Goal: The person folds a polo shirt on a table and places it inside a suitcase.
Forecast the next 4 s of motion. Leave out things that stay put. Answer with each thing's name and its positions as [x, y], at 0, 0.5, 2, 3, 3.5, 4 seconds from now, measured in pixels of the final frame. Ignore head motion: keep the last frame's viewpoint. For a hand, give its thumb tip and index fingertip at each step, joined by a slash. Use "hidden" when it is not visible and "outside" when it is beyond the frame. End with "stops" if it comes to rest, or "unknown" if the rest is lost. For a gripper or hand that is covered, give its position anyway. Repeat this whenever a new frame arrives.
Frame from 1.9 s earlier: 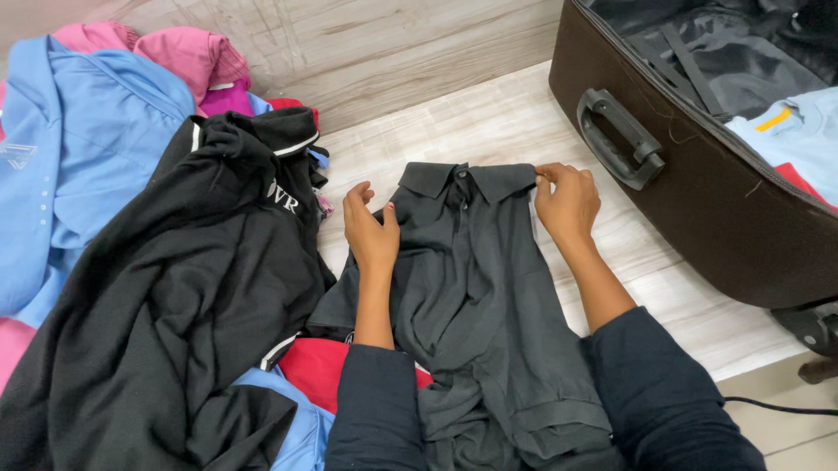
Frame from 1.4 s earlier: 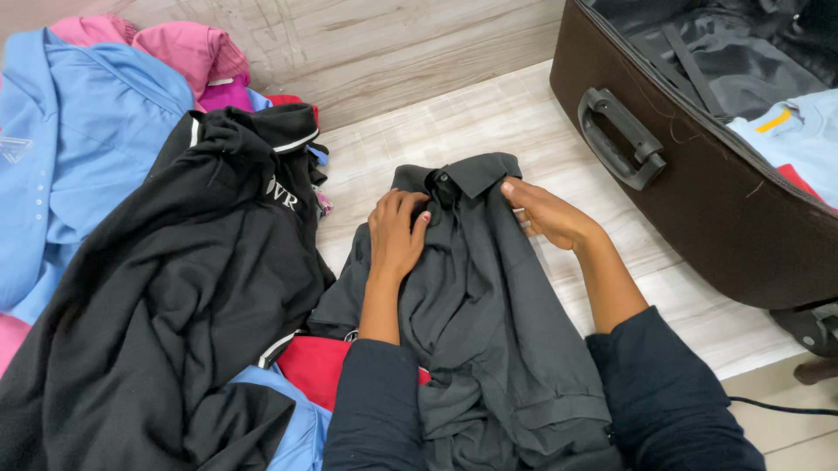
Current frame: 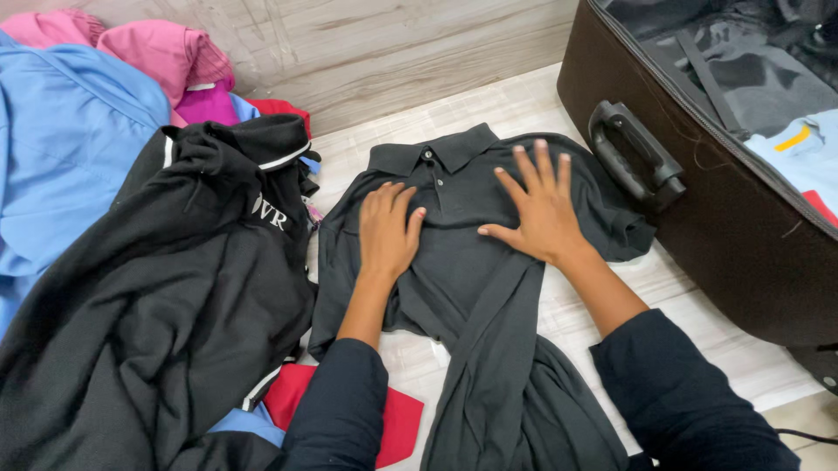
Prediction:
dark gray polo shirt: [487, 288] [488, 288] [485, 291] [458, 319] [495, 328] [416, 294]
left hand: [428, 215]/[416, 191] [429, 196]/[437, 179] [472, 284]/[457, 248] [401, 269]/[406, 257] [571, 383]/[574, 321] [245, 422]/[245, 406]
right hand: [480, 233]/[494, 172] [457, 252]/[449, 233] [548, 190]/[579, 166] [485, 216]/[481, 195] [488, 237]/[484, 207] [526, 172]/[533, 121]

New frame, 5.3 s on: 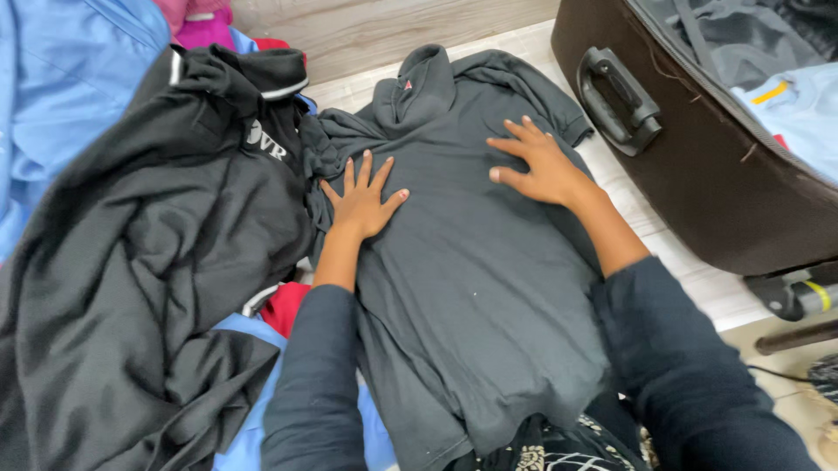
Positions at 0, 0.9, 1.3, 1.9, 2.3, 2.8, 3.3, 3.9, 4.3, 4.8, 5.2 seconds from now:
dark gray polo shirt: [458, 249] [458, 226] [450, 221] [446, 239] [456, 245] [452, 232] [450, 201] [450, 210] [447, 220] [434, 232] [432, 225]
left hand: [409, 198]/[391, 163] [402, 220]/[378, 184] [519, 269]/[505, 215] [428, 240]/[426, 228] [408, 151]/[400, 135] [403, 122]/[409, 118] [380, 123]/[366, 85] [363, 146]/[364, 125] [422, 147]/[415, 131] [401, 201]/[385, 148] [541, 298]/[516, 223]
right hand: [495, 185]/[491, 148] [534, 153]/[533, 143] [524, 153]/[525, 152] [480, 151]/[500, 164] [503, 155]/[514, 168] [464, 135]/[463, 94] [456, 44]/[468, 34] [470, 111]/[475, 81] [543, 154]/[551, 127] [533, 154]/[553, 129] [550, 148]/[559, 119]

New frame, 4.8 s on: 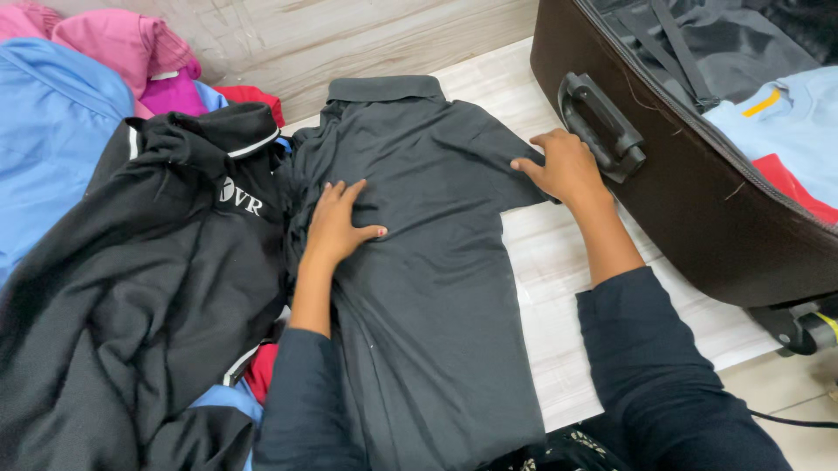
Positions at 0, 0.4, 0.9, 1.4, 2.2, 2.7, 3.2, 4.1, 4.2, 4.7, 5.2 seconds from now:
dark gray polo shirt: [422, 262] [418, 257] [420, 263] [415, 265] [408, 268] [416, 256] [422, 248] [426, 257] [427, 260] [447, 257] [453, 259]
left hand: [386, 233]/[365, 180] [534, 331]/[503, 252] [554, 394]/[517, 376] [526, 398]/[525, 381] [445, 338]/[422, 291] [494, 304]/[479, 252] [509, 276]/[486, 228] [464, 259]/[447, 254] [462, 254]/[449, 253] [460, 253]/[442, 242] [467, 282]/[452, 265]
right hand: [518, 174]/[537, 146] [534, 167]/[542, 136] [541, 191]/[570, 121] [543, 100]/[546, 92] [426, 102]/[432, 66] [448, 156]/[458, 120] [457, 171]/[458, 144] [468, 199]/[464, 176] [463, 201]/[457, 172] [510, 185]/[492, 162] [471, 185]/[491, 185]

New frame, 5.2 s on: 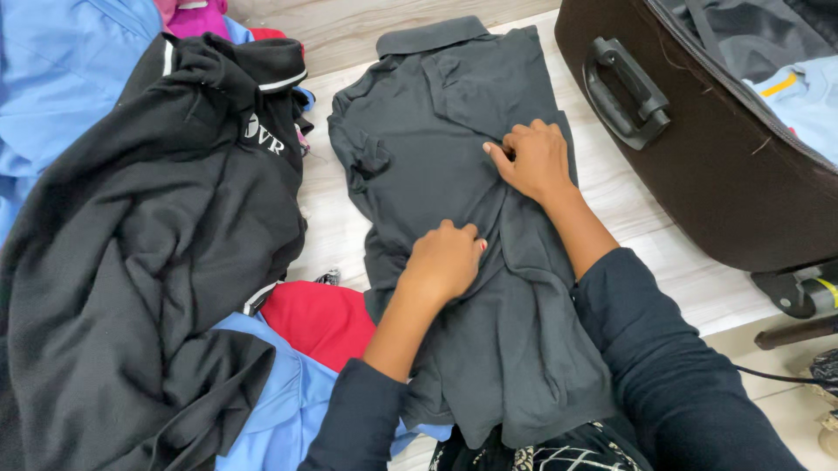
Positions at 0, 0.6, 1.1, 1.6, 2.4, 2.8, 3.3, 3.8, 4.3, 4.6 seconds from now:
dark gray polo shirt: [465, 222] [474, 225] [473, 224] [471, 219] [485, 222] [483, 215] [473, 205] [470, 209] [476, 215] [479, 219]
left hand: [478, 243]/[463, 228] [458, 217]/[444, 184] [380, 197]/[342, 176] [383, 219]/[363, 186] [437, 223]/[436, 203] [445, 226]/[443, 201] [442, 225]/[440, 201] [439, 230]/[435, 194] [437, 230]/[437, 194] [439, 229]/[442, 193]
right hand: [488, 152]/[506, 155] [425, 147]/[431, 129] [388, 135]/[394, 126] [381, 68]/[368, 51] [493, 98]/[496, 67] [475, 89]/[461, 75] [374, 95]/[382, 88] [393, 64]/[386, 52] [476, 82]/[487, 74] [487, 91]/[492, 76]

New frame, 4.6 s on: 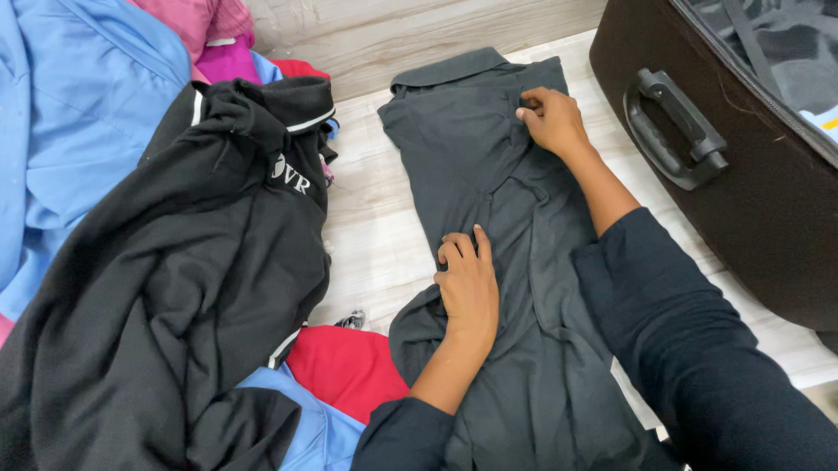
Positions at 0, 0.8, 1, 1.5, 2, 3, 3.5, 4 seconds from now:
dark gray polo shirt: [511, 249] [488, 244] [484, 250] [477, 248] [492, 263] [485, 258] [489, 260] [488, 265]
left hand: [470, 261]/[473, 224] [464, 186]/[449, 147] [452, 177]/[439, 143] [364, 192]/[363, 180] [422, 261]/[395, 256] [404, 219]/[409, 188] [385, 210]/[383, 203] [374, 277]/[367, 267]
right hand: [521, 111]/[526, 94] [482, 168]/[493, 126] [476, 160]/[484, 127] [518, 115]/[521, 118] [450, 234]/[423, 199] [440, 243]/[452, 195] [423, 257]/[422, 203] [432, 240]/[425, 212]

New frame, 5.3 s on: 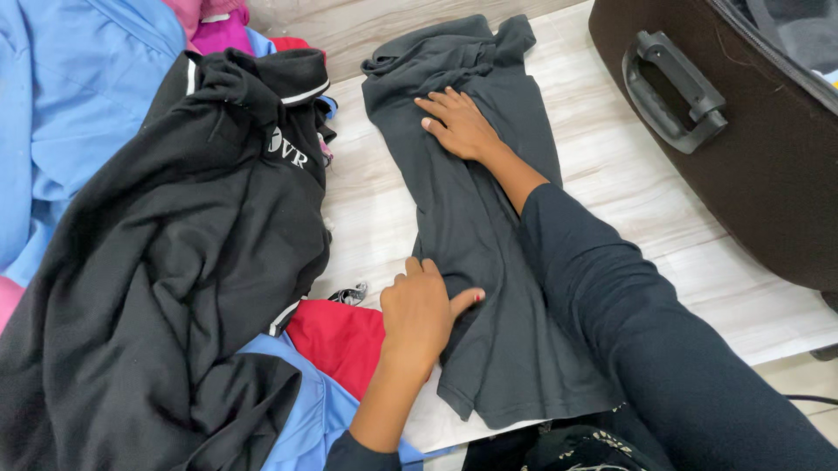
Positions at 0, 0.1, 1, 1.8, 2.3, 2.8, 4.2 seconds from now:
left hand: [474, 295]/[426, 283] [457, 255]/[418, 264] [460, 289]/[449, 294] [469, 309]/[458, 285] [486, 248]/[475, 238] [513, 320]/[526, 270] [420, 246]/[407, 239]
right hand: [426, 123]/[420, 102] [430, 112]/[423, 91] [402, 97]/[411, 107] [414, 127]/[409, 107] [490, 96]/[490, 80] [492, 153]/[498, 124] [451, 218]/[500, 205]

